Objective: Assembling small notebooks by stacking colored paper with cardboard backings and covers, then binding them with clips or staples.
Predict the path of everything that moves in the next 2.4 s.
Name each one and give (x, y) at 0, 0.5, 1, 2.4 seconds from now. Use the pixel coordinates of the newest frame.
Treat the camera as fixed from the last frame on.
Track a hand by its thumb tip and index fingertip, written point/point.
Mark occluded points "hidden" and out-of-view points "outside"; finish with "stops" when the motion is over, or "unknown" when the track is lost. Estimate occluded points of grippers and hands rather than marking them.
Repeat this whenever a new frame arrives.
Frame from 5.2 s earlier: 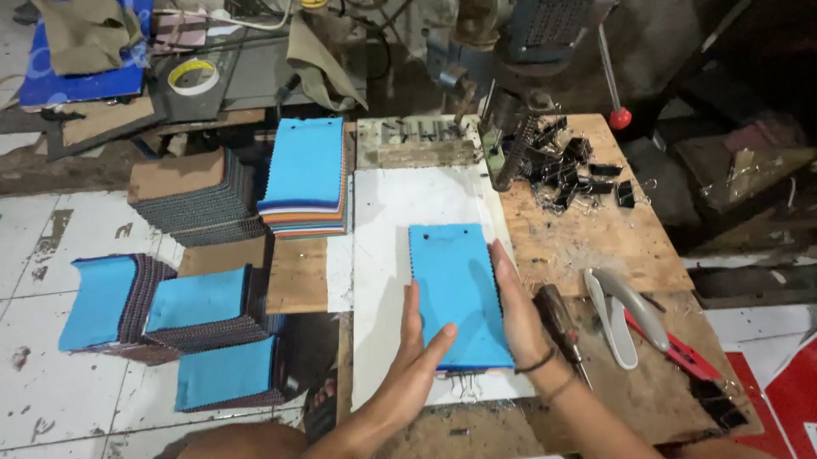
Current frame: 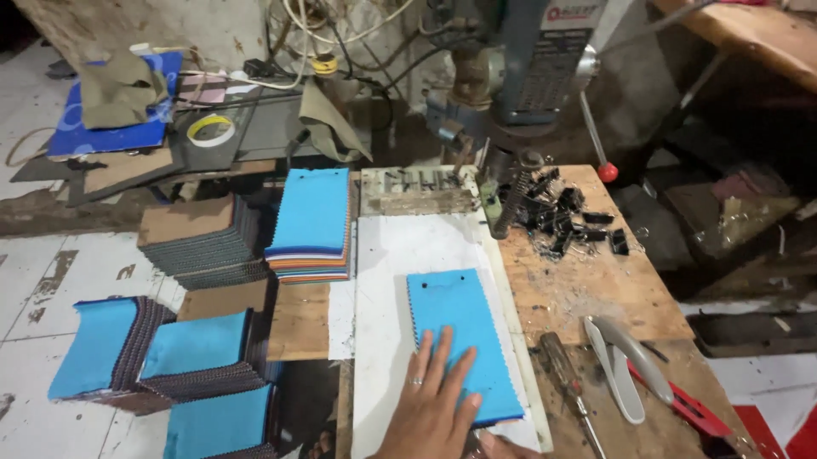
blue swatch booklet with punched holes: (462, 342) (473, 345) (470, 335) (402, 236)
left hand: (480, 391)/(480, 350) (482, 386)/(478, 348) (410, 347)/(403, 351) (330, 233)/(332, 224)

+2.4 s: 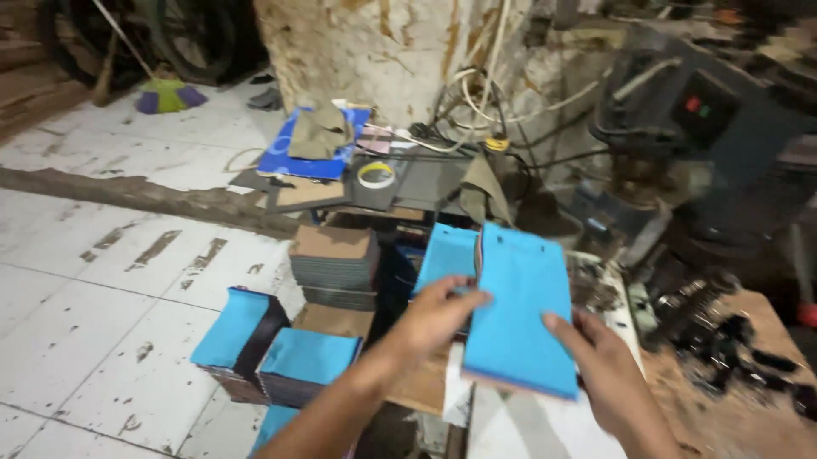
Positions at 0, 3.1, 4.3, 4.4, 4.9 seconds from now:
blue swatch booklet with punched holes: (521, 310) (460, 246) stops
brown-topped swatch bundle: (332, 242) (339, 246) (356, 331) (424, 384) outside
left hand: (487, 295)/(483, 285) (301, 234)/(295, 247) (354, 303)/(347, 254) (424, 370)/(430, 295) (626, 420)/(615, 377)

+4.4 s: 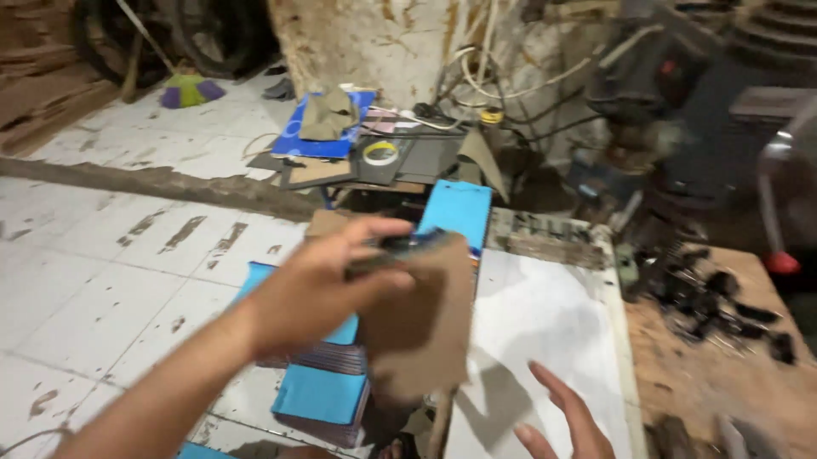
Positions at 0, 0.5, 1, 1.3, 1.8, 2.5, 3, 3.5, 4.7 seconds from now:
brown-topped swatch bundle: (416, 316) (581, 422) (579, 401) (574, 403) (578, 407) (577, 410) (584, 414) (586, 425) (576, 397)
gray stapler: hidden outside outside outside outside outside outside (593, 387) (572, 370)
left hand: (405, 283)/(414, 232) (591, 342)/(587, 313) outside/(551, 449) outside/(546, 458) outside outside outside (533, 338)/(535, 340) (531, 341)/(536, 341)
right hand: (520, 424)/(535, 367) (596, 453)/(584, 429) outside outside outside outside (740, 444)/(787, 419) (588, 368)/(583, 347) (564, 366)/(562, 361)

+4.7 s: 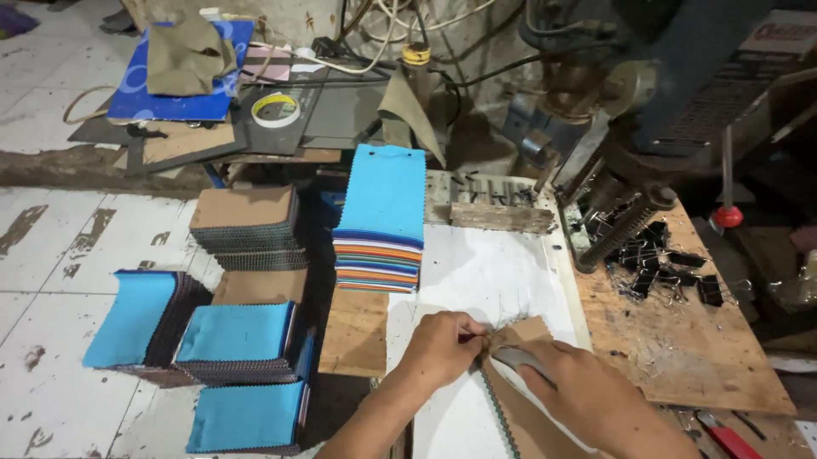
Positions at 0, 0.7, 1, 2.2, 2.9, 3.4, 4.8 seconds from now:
gray stapler: (530, 367) (522, 359) (518, 356) (507, 361) (504, 362) (504, 364) (510, 360)
right hand: (523, 368)/(517, 355) (518, 364)/(518, 359) (510, 359)/(520, 362) (505, 371)/(505, 341) (507, 378)/(499, 338) (507, 381)/(499, 339) (512, 368)/(507, 334)

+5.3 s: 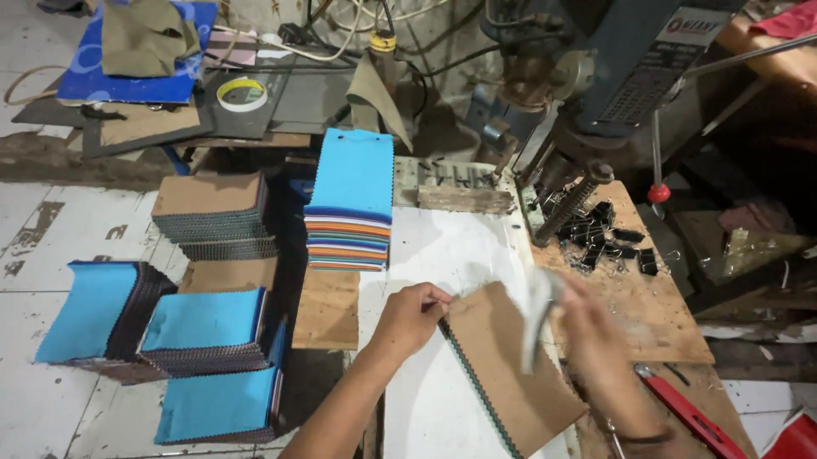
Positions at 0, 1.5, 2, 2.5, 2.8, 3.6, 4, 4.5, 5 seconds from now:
brown-topped swatch bundle: (511, 370) (510, 350) (509, 348) (507, 348) (507, 348) (507, 348) (509, 348) (479, 329) (479, 329)
gray stapler: (541, 312) (642, 359) stops
left hand: (442, 304)/(450, 305) (465, 438)/(482, 407) (484, 433)/(465, 412) (481, 436)/(466, 410) (477, 431)/(468, 409) (485, 429)/(490, 397) (472, 424)/(484, 412) (503, 427)/(503, 391) (277, 392)/(274, 376)
right hand: (565, 288)/(552, 275) (541, 443)/(536, 406) (539, 430)/(547, 415) (500, 455)/(505, 419) outside/(499, 423) (508, 441)/(509, 424) (545, 421)/(547, 412) (535, 406)/(536, 400) (316, 382)/(300, 373)

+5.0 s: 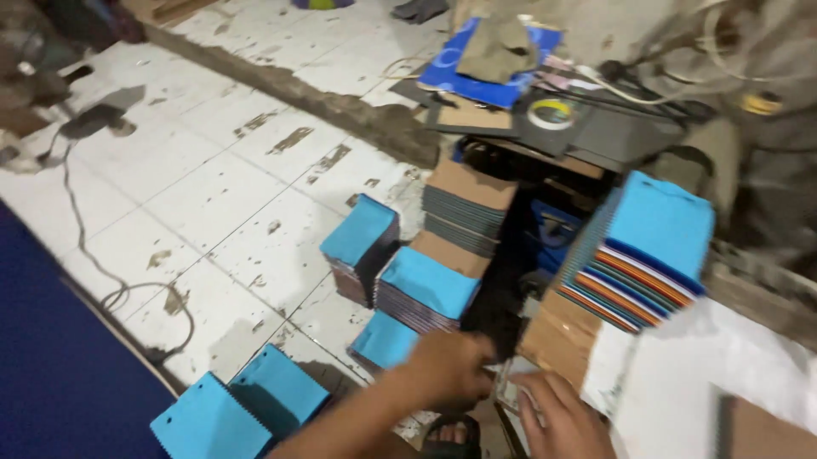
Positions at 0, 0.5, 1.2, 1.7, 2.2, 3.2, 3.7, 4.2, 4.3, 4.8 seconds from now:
blue-topped swatch bundle: (428, 282) (416, 282) (425, 278) (453, 276) (527, 295) outside outside outside stops
left hand: (490, 383)/(485, 366) (375, 270)/(377, 272) (410, 276)/(396, 268) (456, 286)/(442, 262) (517, 320)/(514, 289) outside outside outside outside outside
right hand: (523, 397)/(510, 379) (448, 303)/(439, 298) (440, 305)/(438, 293) (466, 279)/(453, 261) (550, 296)/(536, 278) outside outside/(796, 430) (794, 434)/(762, 423) (795, 436)/(764, 427) (795, 437)/(770, 411)

